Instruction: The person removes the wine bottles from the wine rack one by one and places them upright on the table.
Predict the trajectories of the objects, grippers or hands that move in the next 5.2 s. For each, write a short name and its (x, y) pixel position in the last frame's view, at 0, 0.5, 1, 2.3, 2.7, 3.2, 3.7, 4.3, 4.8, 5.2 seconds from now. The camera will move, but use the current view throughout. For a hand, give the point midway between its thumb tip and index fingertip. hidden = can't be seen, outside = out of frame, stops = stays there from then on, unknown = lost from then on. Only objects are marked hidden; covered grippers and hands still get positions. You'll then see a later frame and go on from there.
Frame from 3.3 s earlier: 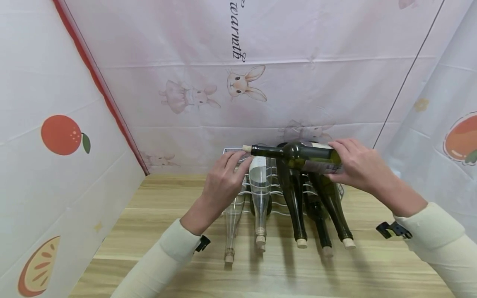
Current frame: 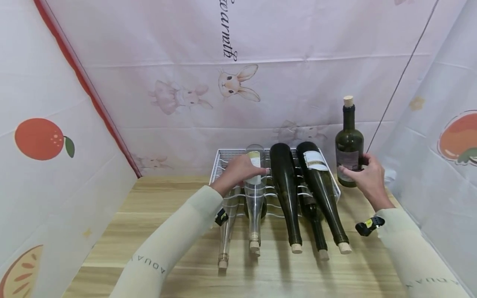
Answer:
clear wine bottle: (255, 190) (255, 190) (255, 190) (255, 191) (255, 190) (252, 189) (245, 190) (238, 182) (234, 178) (236, 176)
left hand: (257, 173) (257, 174) (256, 174) (256, 175) (255, 174) (254, 174) (252, 175) (249, 177) (246, 174) (247, 171)
right hand: (346, 161) (344, 162) (338, 163) (336, 168) (335, 169) (334, 169) (338, 168) (348, 162) (356, 163) (355, 160)

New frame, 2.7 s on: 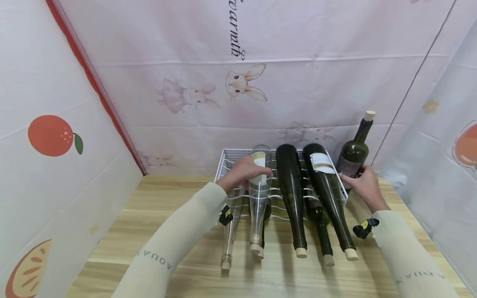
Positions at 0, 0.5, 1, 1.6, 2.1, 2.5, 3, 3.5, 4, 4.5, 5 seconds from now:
clear wine bottle: (259, 191) (257, 190) (249, 190) (243, 183) (239, 178) (241, 176) (237, 170) (237, 166) (246, 165) (250, 164) (254, 163)
left hand: (260, 175) (259, 175) (257, 175) (254, 178) (251, 175) (252, 171) (247, 166) (244, 161) (253, 161) (257, 160) (263, 162)
right hand: (342, 172) (341, 172) (345, 171) (356, 165) (364, 166) (364, 164) (357, 156) (343, 155) (323, 155) (301, 153) (282, 157)

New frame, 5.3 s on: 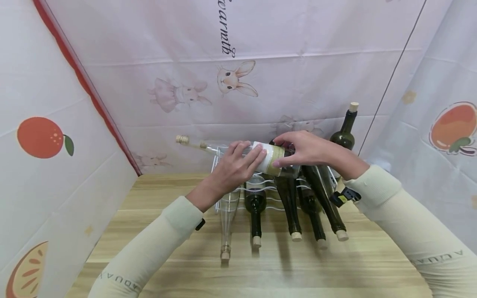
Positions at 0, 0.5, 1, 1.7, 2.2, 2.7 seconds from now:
clear wine bottle: (248, 155) (249, 154) (252, 154) (256, 156) (263, 152) (282, 140)
right hand: (270, 153) (269, 158) (271, 163) (275, 166) (281, 161) (297, 153)

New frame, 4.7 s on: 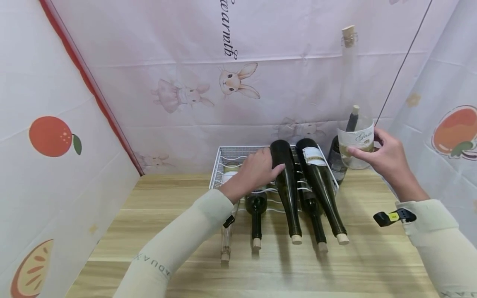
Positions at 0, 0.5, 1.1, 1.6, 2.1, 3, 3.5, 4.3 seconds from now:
clear wine bottle: (354, 110) (368, 119) (377, 136) (378, 143) (378, 147) (385, 156) (388, 159) (388, 159)
left hand: (272, 161) (275, 168) (283, 171) (286, 175) stops
right hand: (352, 141) (360, 150) (365, 161) (365, 165) (362, 169) (370, 175) (372, 176) (369, 179)

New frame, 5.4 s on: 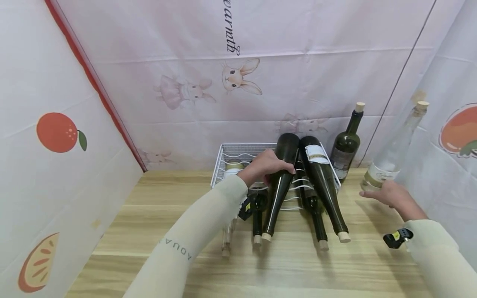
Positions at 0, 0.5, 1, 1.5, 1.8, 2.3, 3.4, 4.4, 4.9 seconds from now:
tall tapered green wine bottle: (281, 178) (271, 176) (260, 174) (262, 172) (261, 171) (259, 165) (261, 157) (265, 158) (268, 161)
left hand: (283, 172) (273, 173) (263, 174) (263, 174) (262, 173) (261, 164) (270, 152) (281, 153) (284, 156)
right hand: (365, 192) (356, 179) (348, 169) (344, 164) (340, 160) (328, 158) (302, 159) (292, 159) (298, 163)

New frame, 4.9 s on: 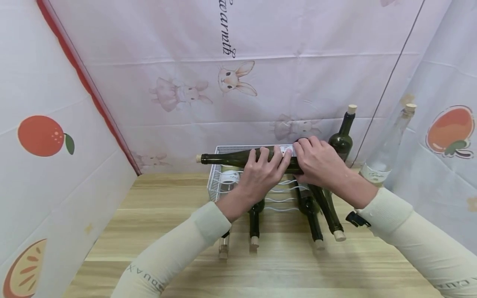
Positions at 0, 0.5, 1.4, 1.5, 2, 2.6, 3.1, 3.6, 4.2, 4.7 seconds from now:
tall tapered green wine bottle: (265, 159) (269, 156) (291, 140) (295, 140) (314, 134) (335, 130) (350, 134) (358, 143) (358, 155) (356, 159)
left hand: (281, 154) (283, 154) (287, 163) (287, 164) (289, 165) (293, 156) (297, 151) (303, 161) (310, 163) (315, 165)
right hand: (294, 160) (298, 160) (321, 151) (324, 151) (337, 151) (349, 156) (354, 161) (353, 171) (349, 178) (348, 182)

